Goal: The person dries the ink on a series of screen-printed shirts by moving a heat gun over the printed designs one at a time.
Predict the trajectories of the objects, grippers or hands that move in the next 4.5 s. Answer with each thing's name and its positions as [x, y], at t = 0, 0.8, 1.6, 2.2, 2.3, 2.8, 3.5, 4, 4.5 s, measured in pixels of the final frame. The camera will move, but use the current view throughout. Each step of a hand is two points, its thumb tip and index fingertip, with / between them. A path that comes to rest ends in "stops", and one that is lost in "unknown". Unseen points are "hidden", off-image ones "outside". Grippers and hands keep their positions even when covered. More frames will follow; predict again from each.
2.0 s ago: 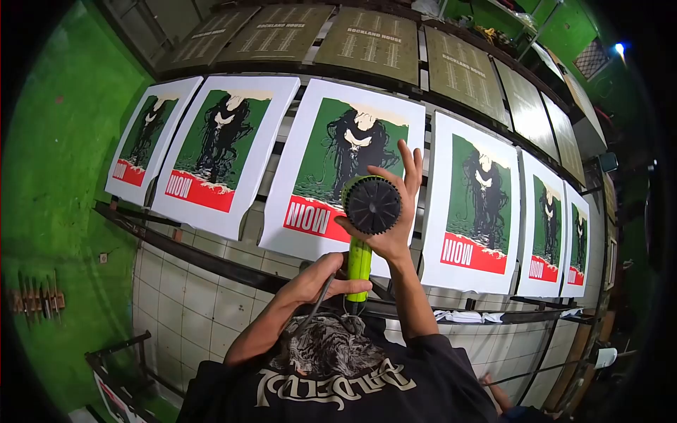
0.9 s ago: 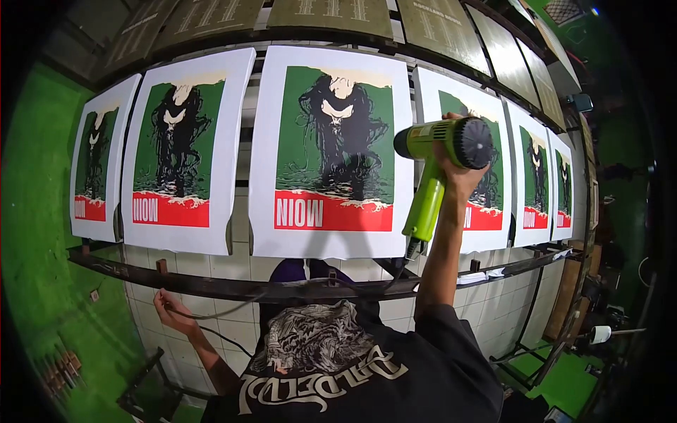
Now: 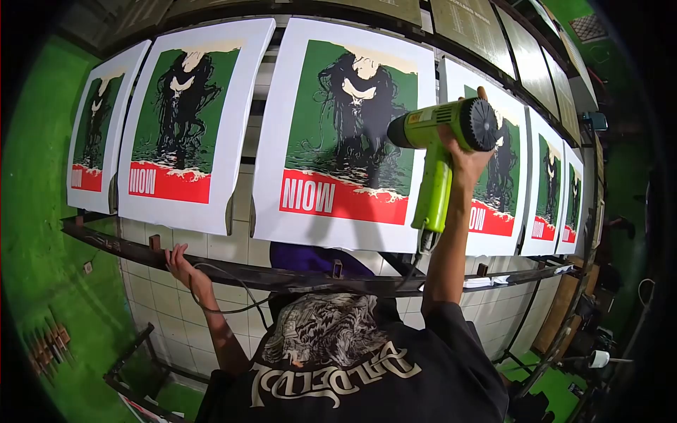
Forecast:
lime green corded heat gun: [439, 144] [409, 137] [423, 125] [415, 129] [412, 131] [401, 101] [383, 61] [384, 62] [377, 54]
right hand: [437, 128]/[479, 92] [413, 120]/[442, 85] [424, 106]/[453, 80] [408, 115]/[435, 86] [406, 116]/[434, 87] [398, 84]/[414, 68] [377, 43]/[392, 31] [376, 48]/[404, 23] [368, 39]/[391, 20]

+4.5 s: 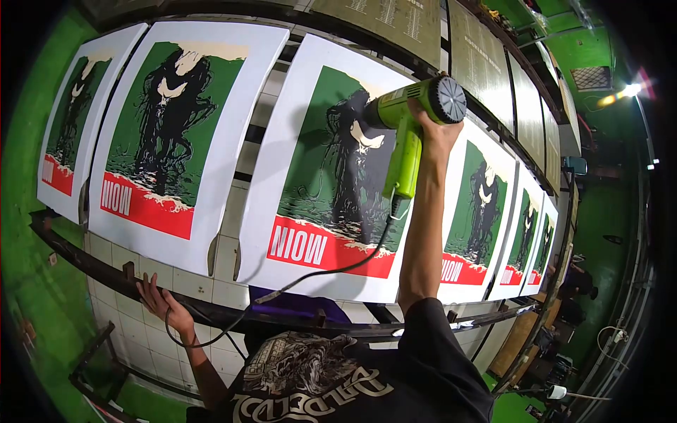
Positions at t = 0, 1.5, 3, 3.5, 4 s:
lime green corded heat gun: [410, 119] [406, 121] [399, 112] [394, 106] [390, 100]
left hand: [162, 289]/[155, 275] [162, 288]/[140, 276] unknown
right hand: [409, 104]/[435, 82] [405, 107]/[434, 81] [399, 93]/[415, 80] [396, 85]/[412, 74] [394, 78]/[409, 65]

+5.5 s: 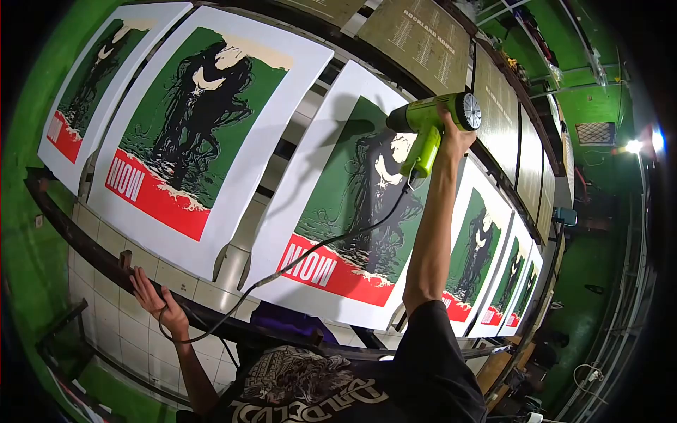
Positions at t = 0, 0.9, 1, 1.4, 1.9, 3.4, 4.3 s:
lime green corded heat gun: [429, 126] [423, 137] [423, 138] [413, 140] [407, 141] [394, 140] [392, 141]
right hand: [439, 107]/[453, 99] [429, 120]/[441, 110] [427, 122]/[439, 112] [416, 124]/[428, 114] [411, 123]/[421, 113] [396, 125]/[408, 114] [395, 126]/[404, 117]

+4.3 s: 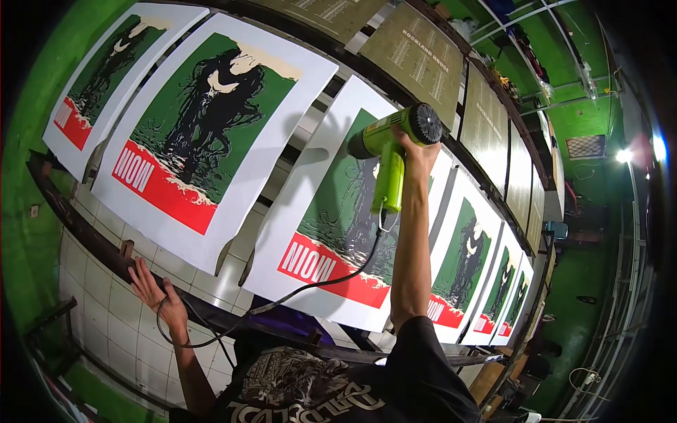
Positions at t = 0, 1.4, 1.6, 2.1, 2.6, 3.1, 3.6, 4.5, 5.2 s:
lime green corded heat gun: [392, 144] [404, 149] [414, 153] [420, 156] [418, 161] [416, 167] [413, 173] [419, 178] [421, 181]
right hand: [395, 131]/[403, 124] [407, 136]/[416, 124] [422, 138]/[432, 127] [426, 142]/[435, 132] [423, 146]/[432, 137] [415, 158]/[433, 134] [415, 162]/[428, 138] [427, 167]/[435, 155] [426, 169]/[437, 159]

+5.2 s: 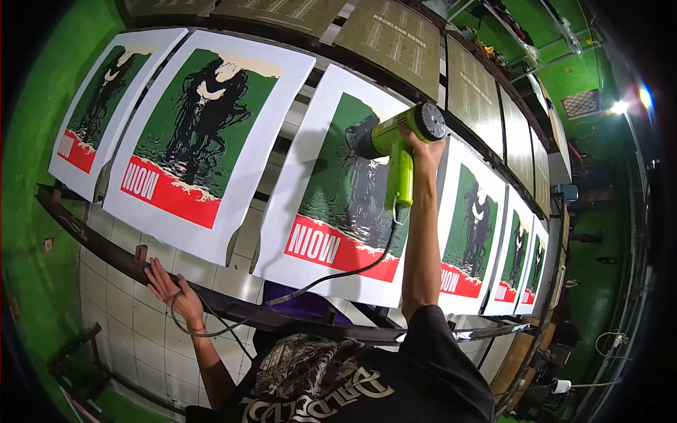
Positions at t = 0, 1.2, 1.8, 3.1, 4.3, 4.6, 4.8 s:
lime green corded heat gun: [401, 142] [404, 150] [396, 130] [410, 122] [411, 114] [404, 112] [411, 115]
right hand: [403, 129]/[412, 119] [403, 137]/[422, 115] [398, 115]/[407, 105] [416, 105]/[428, 94] [426, 98]/[430, 92] [417, 96]/[424, 87] [426, 103]/[429, 96]

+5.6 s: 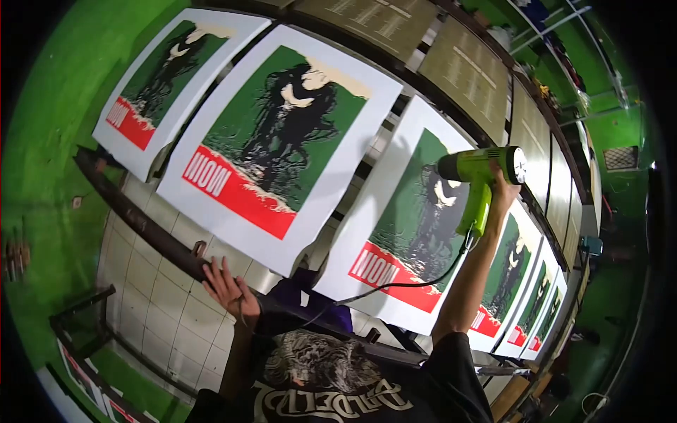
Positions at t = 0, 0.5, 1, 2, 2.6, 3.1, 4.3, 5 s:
lime green corded heat gun: [480, 177] [386, 168] [259, 134] [238, 138] [225, 143] [227, 142] [232, 141] [233, 135]
left hand: [237, 276]/[222, 259] [181, 270]/[167, 251] [158, 231]/[159, 214] [144, 213]/[147, 196] [143, 207]/[143, 191] [144, 206]/[144, 191] unknown
right hand: [495, 162]/[503, 152] [384, 155]/[414, 108] [243, 125]/[267, 95] [225, 125]/[268, 89] [214, 134]/[258, 90] [216, 131]/[259, 93] [221, 130]/[264, 89] [221, 123]/[262, 88]

